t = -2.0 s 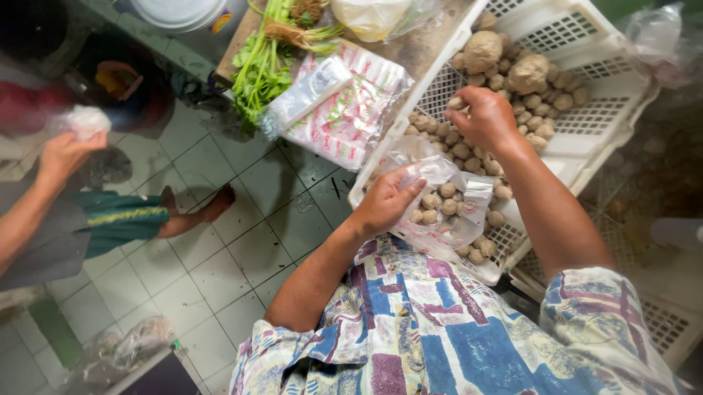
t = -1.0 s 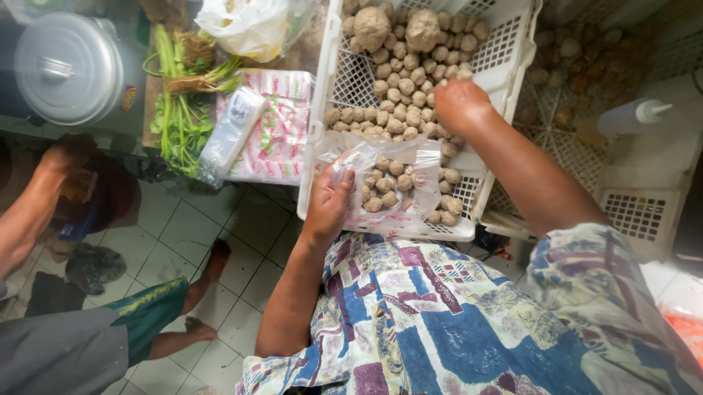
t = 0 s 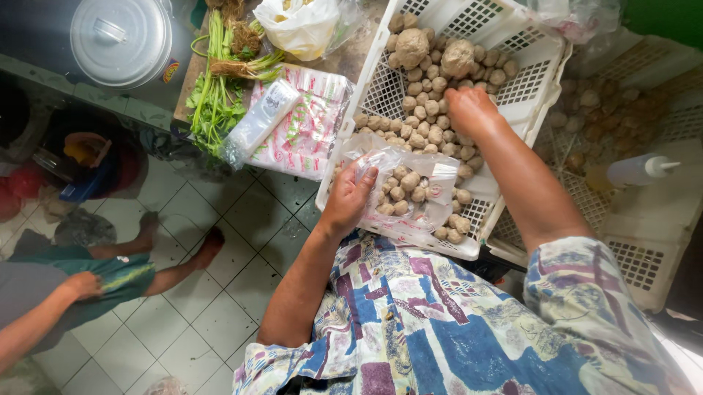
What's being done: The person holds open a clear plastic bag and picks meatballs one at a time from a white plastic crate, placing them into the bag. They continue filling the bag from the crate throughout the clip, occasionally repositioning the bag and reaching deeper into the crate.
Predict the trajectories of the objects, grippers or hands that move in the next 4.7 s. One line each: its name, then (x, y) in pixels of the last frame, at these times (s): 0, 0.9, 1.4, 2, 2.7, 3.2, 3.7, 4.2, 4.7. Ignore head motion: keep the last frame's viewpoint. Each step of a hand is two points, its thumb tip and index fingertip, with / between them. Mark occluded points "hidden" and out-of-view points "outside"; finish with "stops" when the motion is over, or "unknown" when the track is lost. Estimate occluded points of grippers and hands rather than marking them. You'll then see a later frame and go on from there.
clear plastic bag: (401, 191) (405, 191) (400, 190) (404, 188) (400, 186) (382, 190) (395, 190) (388, 193) (399, 190)
left hand: (376, 170)/(384, 154) (378, 171)/(385, 156) (379, 177)/(377, 160) (378, 167)/(384, 152) (377, 167)/(389, 171) (364, 171)/(380, 165) (359, 176)/(374, 167) (368, 166)/(383, 161) (369, 168)/(382, 161)
right hand: (451, 108)/(445, 98) (442, 127)/(440, 117) (437, 112)/(427, 102) (451, 146)/(450, 139) (477, 145)/(477, 145) (389, 198)/(381, 186) (453, 119)/(447, 113) (413, 198)/(396, 186) (459, 119)/(447, 108)

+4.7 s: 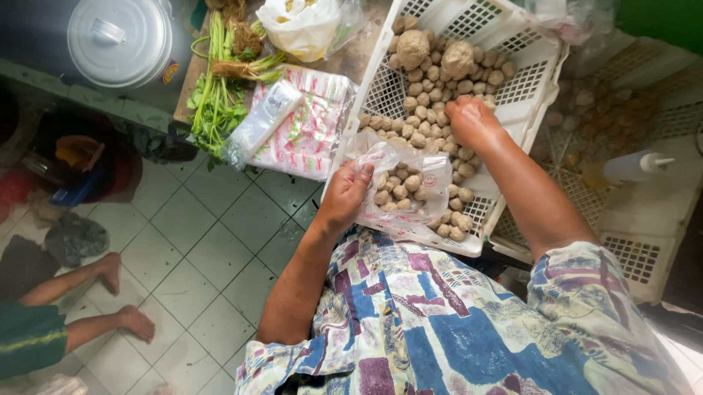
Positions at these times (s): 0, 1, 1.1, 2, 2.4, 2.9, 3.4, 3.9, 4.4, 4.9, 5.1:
clear plastic bag: (402, 189) (402, 188) (401, 188) (403, 187) (400, 188) (403, 186) (400, 189) (401, 188) (395, 186) (399, 164) (401, 191)
left hand: (372, 167)/(385, 160) (373, 171)/(386, 162) (375, 171)/(388, 161) (375, 171)/(388, 159) (375, 173)/(389, 165) (374, 171)/(388, 164) (374, 172)/(388, 164) (372, 171)/(387, 164) (374, 164)/(391, 162) (339, 139)/(363, 132) (366, 154)/(390, 156)
right hand: (458, 119)/(446, 108) (473, 130)/(470, 122) (461, 151)/(456, 139) (413, 108)/(413, 95) (422, 148)/(421, 141) (402, 117)/(410, 101) (417, 148)/(419, 146) (411, 103)/(414, 93) (418, 177)/(432, 147) (469, 142)/(472, 130) (431, 201)/(447, 171)

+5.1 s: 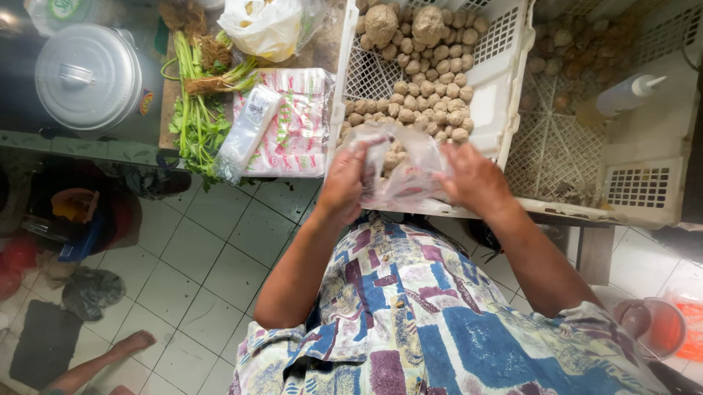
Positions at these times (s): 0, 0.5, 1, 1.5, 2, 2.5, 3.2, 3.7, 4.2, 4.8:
clear plastic bag: (400, 170) (398, 159) (398, 166) (414, 160) stops
left hand: (357, 140)/(382, 136) (348, 135)/(367, 129) (367, 153)/(360, 134) (375, 152)/(379, 139) (377, 152)/(384, 140) (380, 163)/(385, 163) (388, 162)/(397, 162) (385, 155)/(397, 153) (379, 152)/(391, 154) (377, 148)/(393, 140)
right hand: (431, 174)/(441, 140) (438, 199)/(433, 163) (428, 203)/(406, 163) (450, 124)/(446, 122) (459, 127)/(453, 124) (427, 106)/(414, 98) (411, 81)/(397, 74) (442, 93)/(433, 81) (390, 83)/(382, 82) (430, 118)/(417, 111)

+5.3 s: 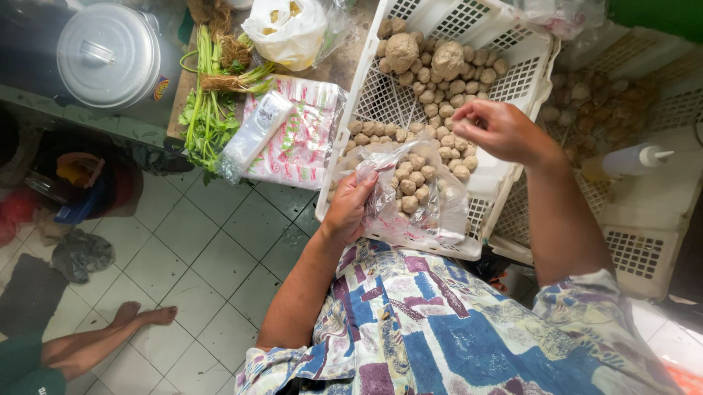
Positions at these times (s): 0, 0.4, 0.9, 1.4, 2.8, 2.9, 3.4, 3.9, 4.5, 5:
right hand: (449, 135)/(448, 130) (442, 106)/(436, 93) (455, 136)/(445, 128) (453, 104)/(449, 97) (421, 121)/(418, 108) (431, 121)/(430, 110) (431, 125)/(421, 119) (432, 133)/(420, 122) (417, 115)/(410, 111) (430, 112)/(429, 103)

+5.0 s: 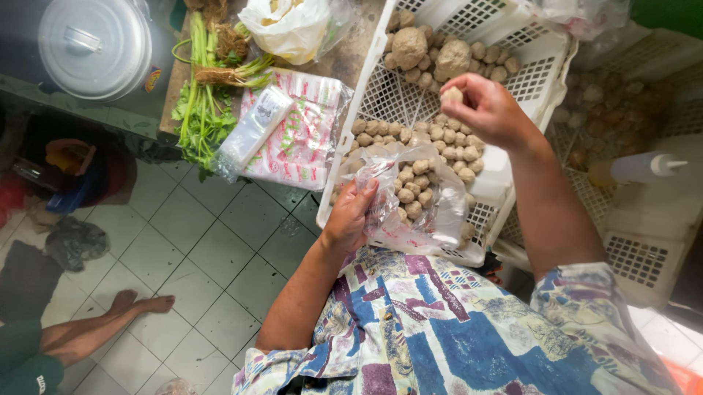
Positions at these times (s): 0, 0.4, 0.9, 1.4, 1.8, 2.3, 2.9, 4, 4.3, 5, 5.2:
large meatball: (453, 59) (453, 59) (453, 59) (453, 59) (453, 59) (453, 59) (453, 59) (469, 89) (475, 88) (490, 86) (490, 86)
small meatball: hidden hidden hidden hidden hidden hidden hidden hidden hidden (494, 144) (424, 178)
left hand: (374, 180)/(390, 167) (372, 179)/(386, 168) (374, 175)/(390, 161) (368, 172)/(383, 163) (365, 174)/(382, 161) (364, 175)/(381, 163) (356, 182)/(370, 171) (360, 176)/(375, 165) (360, 178)/(376, 166) (368, 175)/(385, 164) (370, 173)/(387, 164)
right hand: (437, 112)/(436, 102) (472, 127)/(467, 127) (455, 176)/(446, 160) (469, 155)/(461, 145) (454, 159)/(444, 149) (467, 172)/(470, 165) (457, 92)/(464, 62) (418, 140)/(421, 103) (476, 69)/(478, 47) (483, 154)/(481, 141) (438, 189)/(429, 174)

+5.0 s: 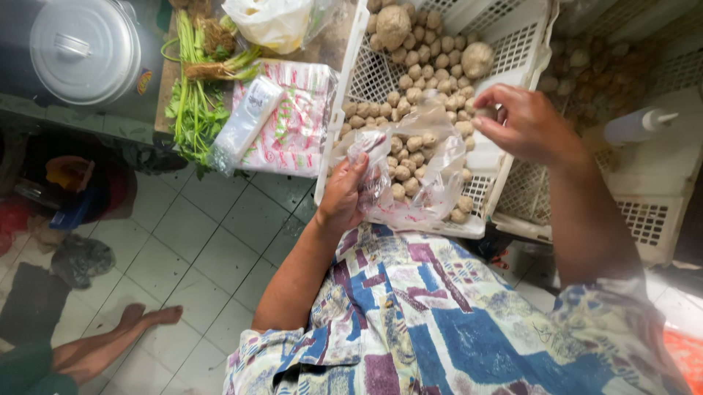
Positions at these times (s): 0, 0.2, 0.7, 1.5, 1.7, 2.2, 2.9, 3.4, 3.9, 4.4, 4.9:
clear plastic bag: (409, 167) (400, 176) (410, 170) (407, 177) (410, 175) (409, 173) (404, 171) (395, 172) (398, 174) (391, 175) (382, 174)
small meatball: (485, 114) (418, 152) hidden hidden hidden hidden hidden hidden hidden hidden hidden
left hand: (363, 156)/(379, 145) (365, 154)/(381, 144) (360, 158)/(378, 148) (357, 176)/(371, 183) (361, 174)/(376, 182) (367, 167)/(380, 175) (372, 168)/(391, 160) (334, 175)/(358, 163) (381, 191)/(402, 181) (359, 168)/(380, 150) (336, 181)/(352, 165)
right hand: (475, 125)/(472, 113) (433, 162)/(423, 147) (446, 105)/(441, 102) (437, 124)/(431, 121) (458, 115)/(452, 107) (429, 87)/(415, 81) (427, 146)/(415, 137) (408, 117)/(396, 108) (473, 106)/(465, 101) (430, 141)/(429, 126) (413, 168)/(411, 164)

